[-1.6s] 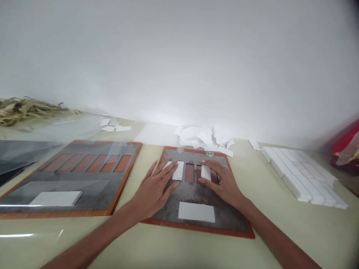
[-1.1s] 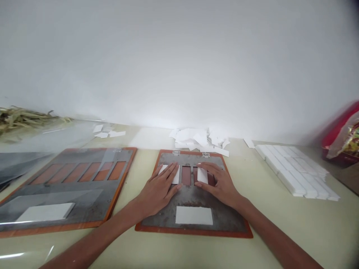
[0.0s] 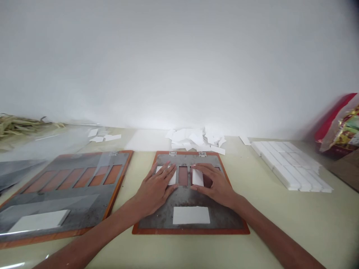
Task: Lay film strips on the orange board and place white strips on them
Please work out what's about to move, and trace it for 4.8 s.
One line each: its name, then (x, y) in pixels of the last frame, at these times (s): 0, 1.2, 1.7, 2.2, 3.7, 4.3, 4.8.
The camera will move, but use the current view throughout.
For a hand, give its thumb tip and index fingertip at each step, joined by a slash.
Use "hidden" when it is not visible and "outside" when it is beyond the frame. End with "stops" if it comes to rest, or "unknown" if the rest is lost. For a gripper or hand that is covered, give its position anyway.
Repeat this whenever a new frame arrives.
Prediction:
white strip: (197, 177) (198, 177) (185, 176) (184, 176) (232, 185) (231, 187) (231, 189)
left hand: (177, 185)/(179, 167) (174, 194)/(175, 169) (164, 183)/(168, 167) (170, 186)/(171, 169) (203, 185)/(197, 164) (189, 181)/(195, 164) (181, 188)/(183, 168)
right hand: (193, 187)/(192, 168) (193, 187)/(192, 167) (181, 186)/(179, 168) (179, 186)/(178, 167) (227, 194)/(226, 174) (226, 196)/(225, 175) (226, 198)/(224, 176)

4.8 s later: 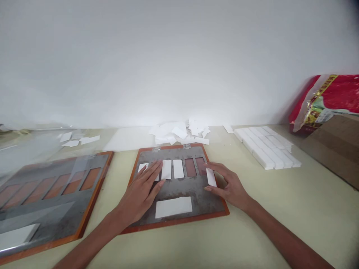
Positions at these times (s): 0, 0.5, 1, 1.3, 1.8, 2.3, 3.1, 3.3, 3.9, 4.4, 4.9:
white strip: (211, 178) (210, 178) (210, 180) (210, 179) (210, 180) (197, 167) (203, 164) (210, 166) (205, 166) (201, 166) (191, 176)
left hand: (163, 184)/(164, 164) (170, 186)/(175, 165) (176, 182)/(180, 164) (177, 184)/(177, 165) (182, 185)/(182, 165) (184, 179)/(183, 160) (194, 173)/(194, 157) (194, 174)/(192, 157) (193, 174)/(192, 158) (159, 180)/(163, 161) (144, 186)/(147, 165)
right hand: (207, 187)/(205, 167) (206, 189)/(204, 167) (206, 190)/(203, 168) (206, 191)/(203, 168) (205, 191)/(202, 169) (195, 177)/(192, 158) (204, 173)/(201, 154) (208, 174)/(205, 156) (201, 175)/(198, 155) (202, 175)/(198, 155) (208, 175)/(201, 163)

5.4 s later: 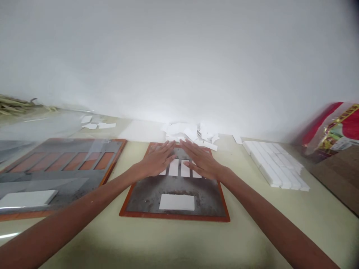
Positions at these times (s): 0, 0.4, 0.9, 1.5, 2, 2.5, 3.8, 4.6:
hinged slotted metal plate: (177, 182) (177, 182) (178, 182) (168, 163) (182, 135) (184, 119) (187, 119) (187, 119)
left hand: (174, 157)/(176, 143) (175, 158)/(177, 145) (143, 169)/(144, 151) (96, 174)/(106, 151) (146, 127)/(135, 133) (158, 96)/(150, 102) (206, 187)/(209, 185) (214, 167)/(217, 166)
right hand: (187, 164)/(183, 144) (182, 162)/(177, 148) (171, 213)/(180, 197) (174, 181)/(188, 176) (181, 121)/(192, 127) (242, 160)/(236, 151) (216, 169)/(206, 169) (219, 165)/(209, 172)

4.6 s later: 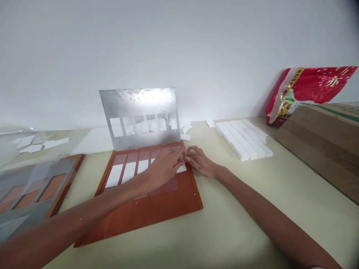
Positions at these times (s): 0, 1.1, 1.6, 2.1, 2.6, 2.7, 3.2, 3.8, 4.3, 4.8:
left hand: (182, 161)/(185, 160) (185, 160)/(183, 151) (184, 160)/(184, 152) (186, 160)/(185, 152) (185, 159)/(186, 153) (184, 158)/(185, 154) (168, 164)/(182, 168) (167, 162)/(179, 169) unknown
right hand: (186, 158)/(182, 166) (183, 169)/(181, 155) (182, 164)/(184, 156) (180, 168)/(185, 156) (180, 169)/(186, 157) (180, 169)/(186, 157) (180, 167)/(183, 156) (185, 168)/(181, 167) (184, 166)/(186, 175) (184, 167)/(188, 175)

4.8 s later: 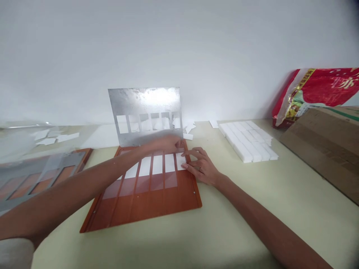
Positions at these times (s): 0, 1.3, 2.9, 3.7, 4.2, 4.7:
white strip: (181, 161) (181, 161) (183, 161) (182, 162) (181, 163) (181, 168)
left hand: (182, 151)/(175, 149) (174, 160)/(180, 164) (164, 159)/(173, 167) unknown
right hand: (185, 165)/(188, 173) (185, 165)/(187, 172) (188, 162)/(184, 165) (190, 158)/(185, 164) (199, 150)/(196, 148) (189, 159)/(194, 152)

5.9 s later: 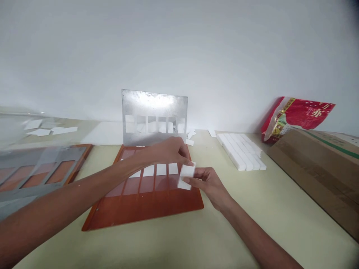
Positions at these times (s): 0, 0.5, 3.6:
white strip: (186, 176) (187, 185) hidden
left hand: (194, 167)/(184, 167) (195, 170)/(184, 171) (160, 263)/outside
right hand: (184, 179)/(187, 184) (183, 192)/(182, 195) (243, 168)/(243, 162)

